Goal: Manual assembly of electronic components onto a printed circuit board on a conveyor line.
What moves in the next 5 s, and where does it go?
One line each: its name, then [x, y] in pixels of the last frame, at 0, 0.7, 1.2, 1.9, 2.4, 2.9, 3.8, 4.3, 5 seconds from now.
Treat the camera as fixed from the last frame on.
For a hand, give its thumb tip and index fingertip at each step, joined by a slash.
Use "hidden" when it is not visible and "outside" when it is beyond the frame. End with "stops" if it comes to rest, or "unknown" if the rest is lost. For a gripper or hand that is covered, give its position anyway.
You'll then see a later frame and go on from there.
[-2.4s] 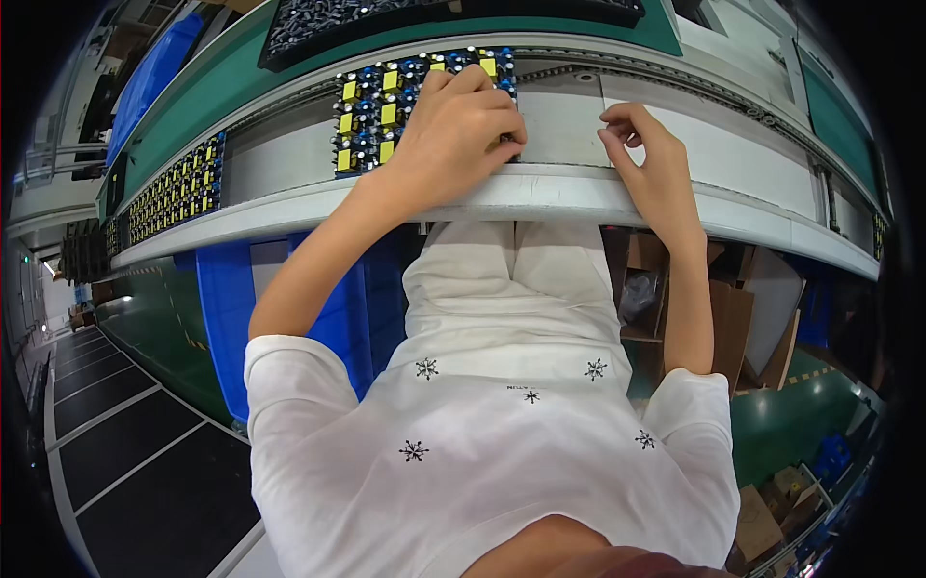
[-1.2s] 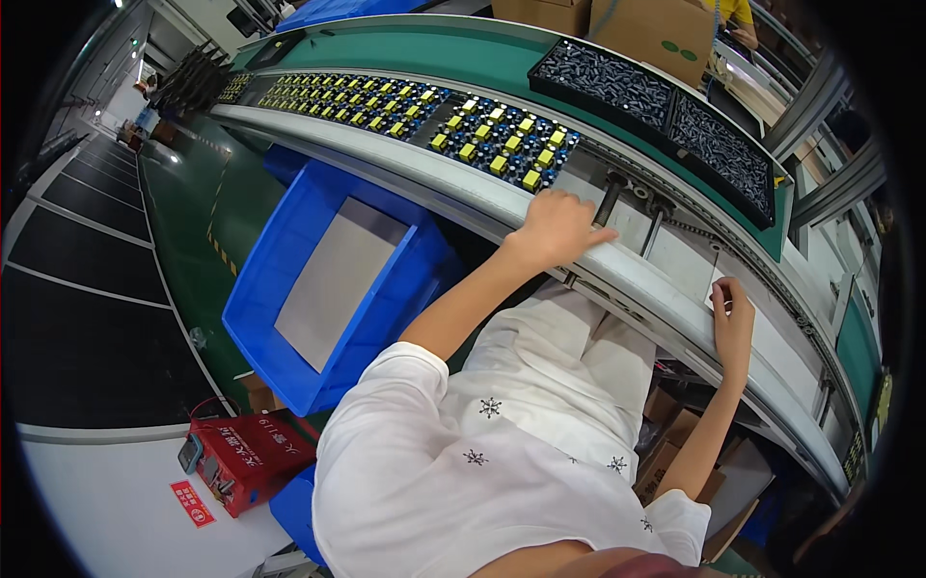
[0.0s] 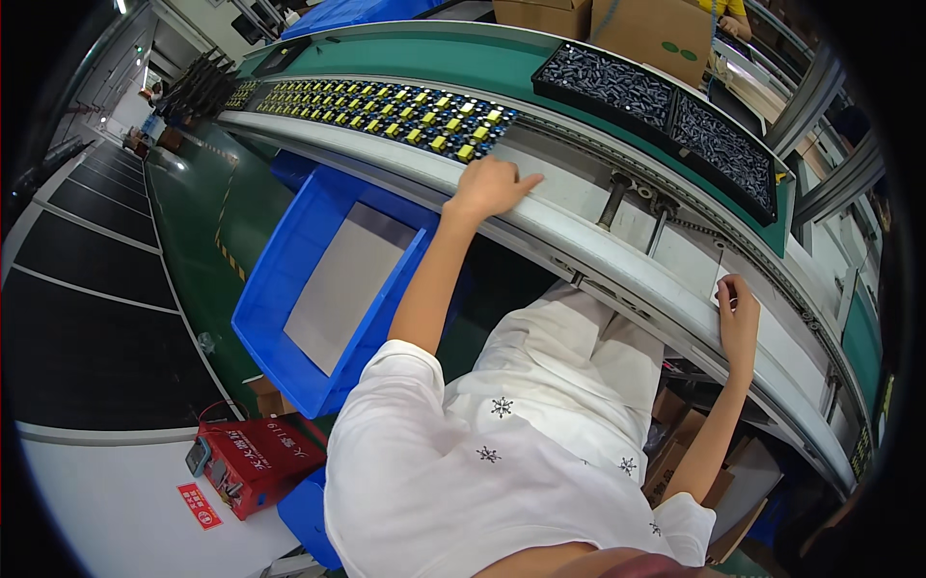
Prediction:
blue circuit board panel with yellow transformers: hidden hidden hidden hidden hidden hidden [845, 464] [833, 444] [823, 429]
left hand: [539, 179]/[509, 186] [667, 256]/[658, 244] [679, 286]/[670, 273] [668, 273]/[681, 278] [652, 284]/[670, 290] [674, 313]/[691, 312] [712, 328]/[761, 318] [693, 343]/[746, 363] [639, 306]/[675, 297]
right hand: [722, 282]/[723, 284] [752, 310]/[751, 310] [722, 314]/[722, 315] [821, 381]/[825, 376] [823, 485]/[824, 497] [826, 489]/[831, 503] [830, 465]/[830, 478] [825, 447]/[829, 457] [800, 435]/[814, 432]

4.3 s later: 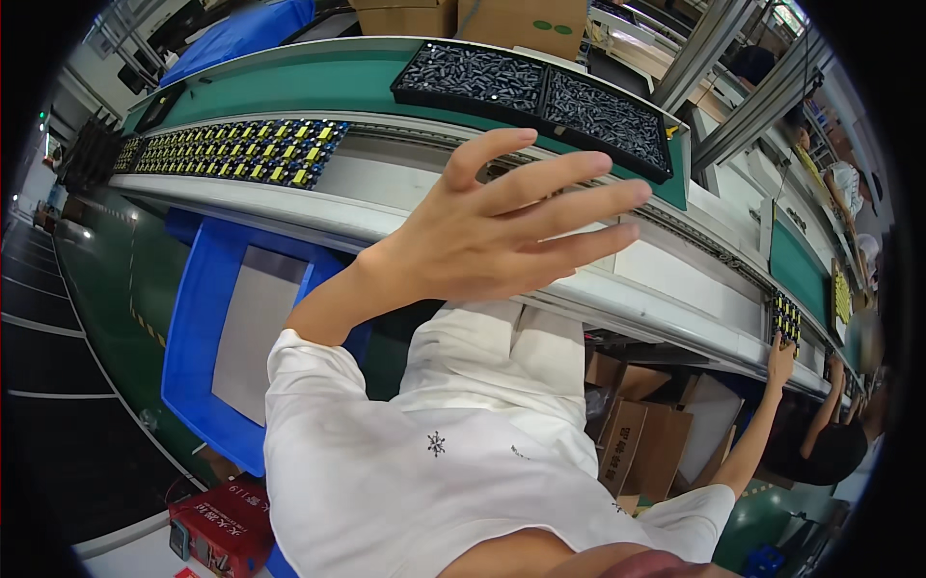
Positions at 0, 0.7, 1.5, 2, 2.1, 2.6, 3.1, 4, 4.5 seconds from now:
blue circuit board panel with yellow transformers: [786, 319] [766, 305] [685, 251] [707, 264] [704, 256] stops
left hand: [559, 244]/[619, 235] [502, 238]/[534, 216] [522, 102]/[530, 74] [616, 110]/[614, 99] [616, 108]/[613, 99] [637, 101]/[636, 97] [658, 94]/[656, 86] [642, 125]/[653, 120] [609, 78]/[610, 66]
right hand: [779, 332]/[788, 340] [745, 327]/[759, 319] [614, 300]/[629, 253] [664, 345]/[668, 295] [669, 335]/[671, 293] [673, 134]/[671, 129] [714, 158]/[712, 160] [710, 111]/[704, 107] [579, 92]/[578, 78]

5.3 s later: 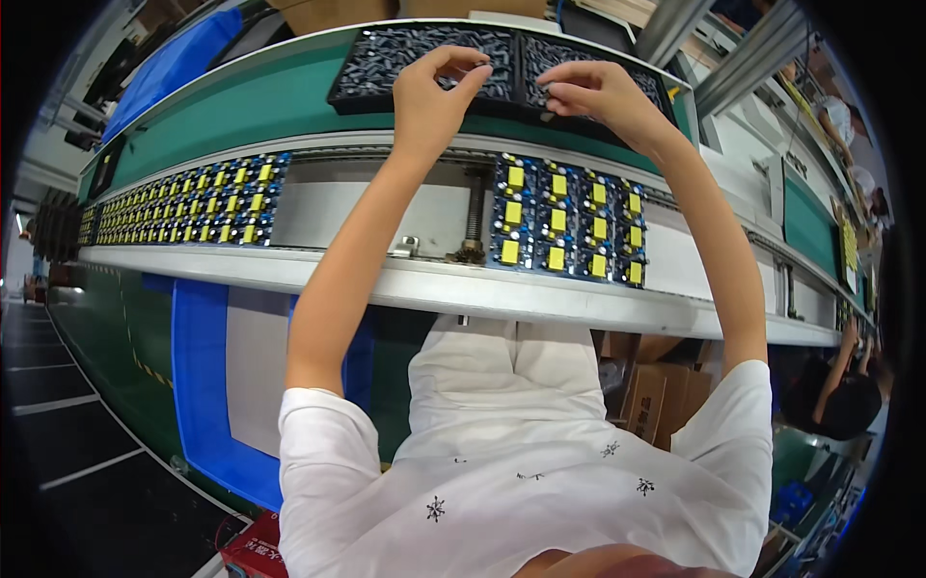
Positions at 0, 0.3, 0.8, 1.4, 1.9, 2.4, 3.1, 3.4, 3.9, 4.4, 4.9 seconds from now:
small black capacitor: [488, 64] [532, 104] [535, 133] [529, 140] [528, 146] [532, 149] [539, 171] [549, 178] hidden hidden hidden
small black capacitor: [544, 88] [601, 148] [579, 185] [575, 183] [575, 188] hidden hidden hidden hidden hidden hidden
small black capacitor: hidden hidden hidden hidden hidden hidden hidden hidden [594, 182] [580, 218] [576, 218]
left hand: [487, 75]/[484, 62] [531, 113]/[529, 104] [533, 140]/[531, 132] [523, 141]/[521, 137] [524, 148]/[521, 143] [528, 153]/[521, 146] [534, 173]/[545, 162] [547, 178]/[544, 173] [463, 82]/[460, 73] [468, 62]/[468, 59] [506, 98]/[504, 106]
right hand: [550, 88]/[534, 85] [604, 147]/[597, 146] [583, 185]/[585, 178] [580, 184]/[586, 177] [577, 188]/[585, 179] [531, 103]/[540, 98] [477, 60]/[482, 53] [513, 58]/[515, 58] [602, 186]/[595, 176] [589, 220]/[587, 210] [583, 221]/[587, 211]

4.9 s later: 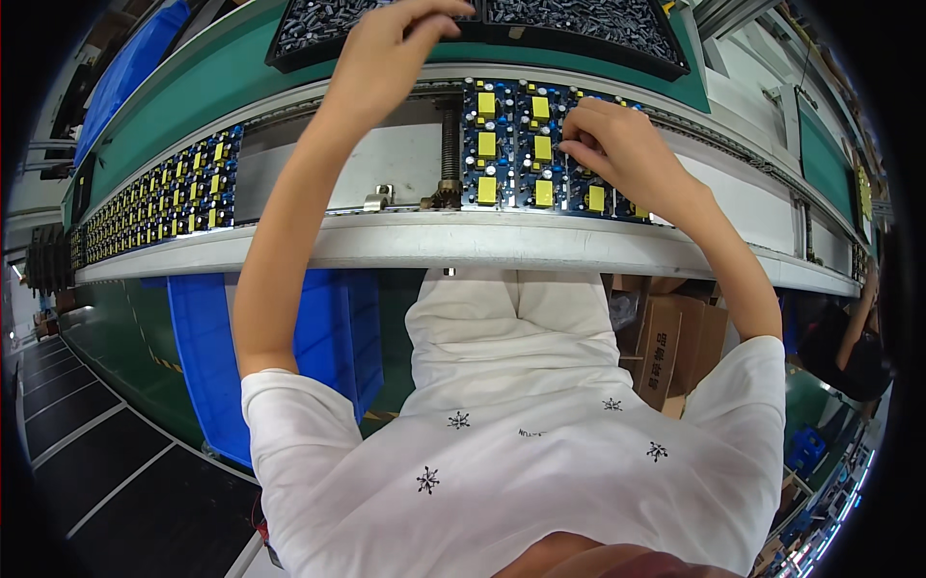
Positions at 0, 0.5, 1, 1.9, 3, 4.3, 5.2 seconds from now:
small black capacitor: hidden [473, 93] [379, 156] [459, 123] [512, 135] hidden hidden
small black capacitor: hidden hidden hidden hidden [607, 96] [571, 185] hidden
left hand: [456, 19]/[457, 28] [465, 102]/[466, 89] [367, 154]/[369, 140] [449, 135]/[453, 123] [501, 134]/[504, 132] outside [495, 183]/[490, 166]
right hand: [569, 148]/[573, 137] [528, 69]/[539, 64] outside [431, 11]/[429, 3] [610, 94]/[588, 103] [580, 190]/[576, 176] [493, 69]/[508, 62]

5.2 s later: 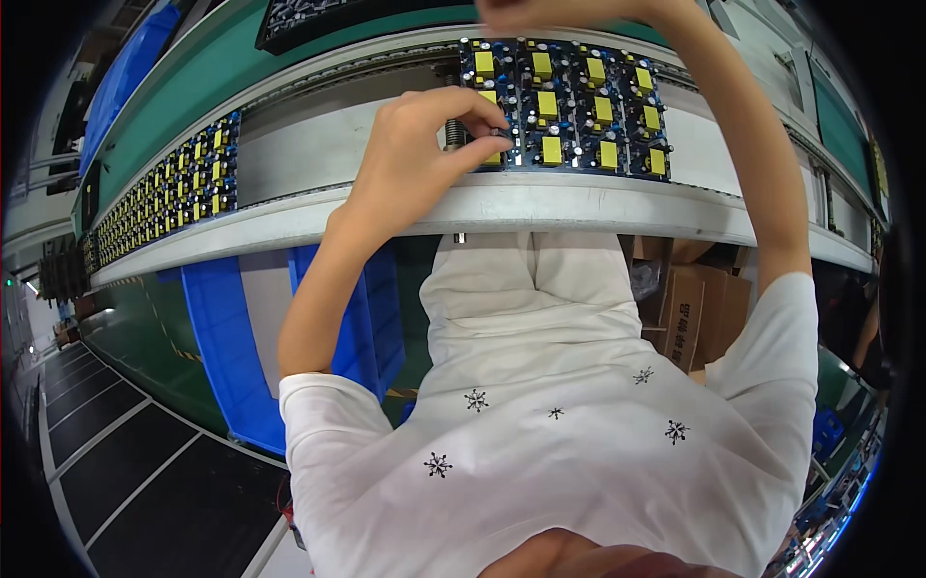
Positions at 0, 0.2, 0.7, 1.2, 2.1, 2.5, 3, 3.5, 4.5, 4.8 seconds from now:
blue circuit board panel with yellow transformers: [569, 110] [569, 110] [569, 110] [569, 110] [548, 105] [465, 107] stops
small black capacitor: [502, 133] [509, 132] [523, 143] [520, 143] hidden hidden hidden hidden hidden hidden
small black capacitor: hidden hidden hidden hidden [670, 151] [671, 86] [654, 72] [635, 69] hidden hidden
small black capacitor: hidden hidden hidden hidden hidden hidden hidden [564, 30] [530, 60] [525, 55]
left hand: [501, 143]/[494, 125] [506, 141]/[496, 130] [516, 142]/[501, 140] [512, 144]/[502, 141] outside outside outside [561, 30]/[555, 21] [520, 59]/[524, 51] [512, 58]/[515, 51]
right hand: [491, 29]/[507, 23] outside outside outside [685, 160]/[674, 147] [685, 92]/[676, 81] [665, 76]/[658, 65] [644, 73]/[643, 59] outside outside

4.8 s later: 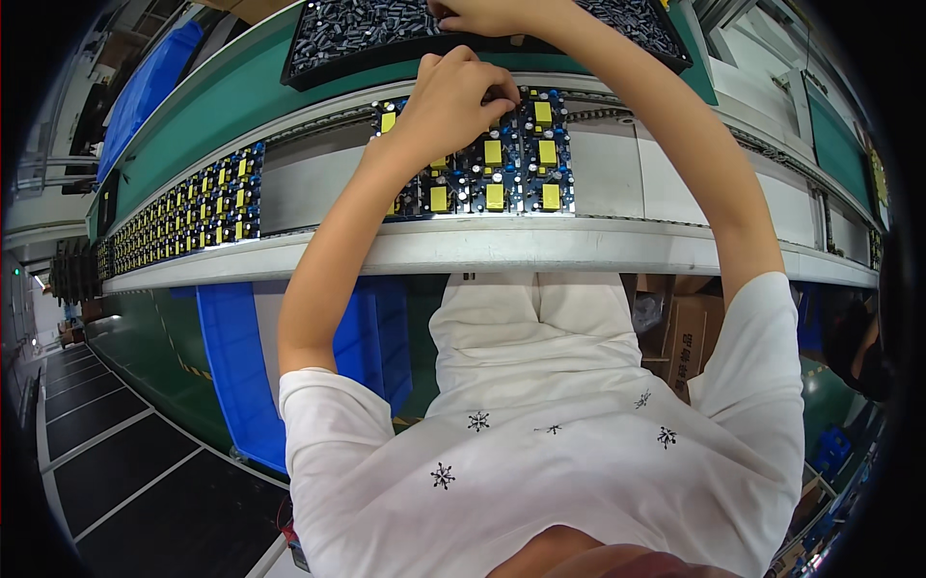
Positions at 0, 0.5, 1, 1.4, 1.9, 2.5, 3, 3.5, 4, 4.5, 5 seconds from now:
small black capacitor: hidden hidden [531, 40] [582, 112] [570, 140] [556, 146] hidden hidden hidden hidden hidden
small black capacitor: hidden hidden hidden hidden hidden hidden [481, 121] [504, 146] [509, 141] hidden hidden
left hand: [505, 106]/[508, 99] [512, 103]/[519, 91] [495, 102]/[503, 89] [499, 111]/[499, 101] [456, 35]/[449, 29] [373, 16]/[361, 18] [477, 126]/[481, 117] [491, 144]/[496, 139] [498, 139]/[503, 140] [507, 149]/[505, 147] [393, 27]/[359, 8]
right hand: [448, 23]/[445, 15] [436, 6]/outside [546, 49]/[538, 44] [586, 118]/[585, 113] [576, 140]/[576, 134] [560, 151]/[565, 141] [504, 66]/[514, 58] [431, 25]/[432, 20] [431, 23]/[432, 19] [419, 10]/[425, 4] [583, 153]/[576, 139]

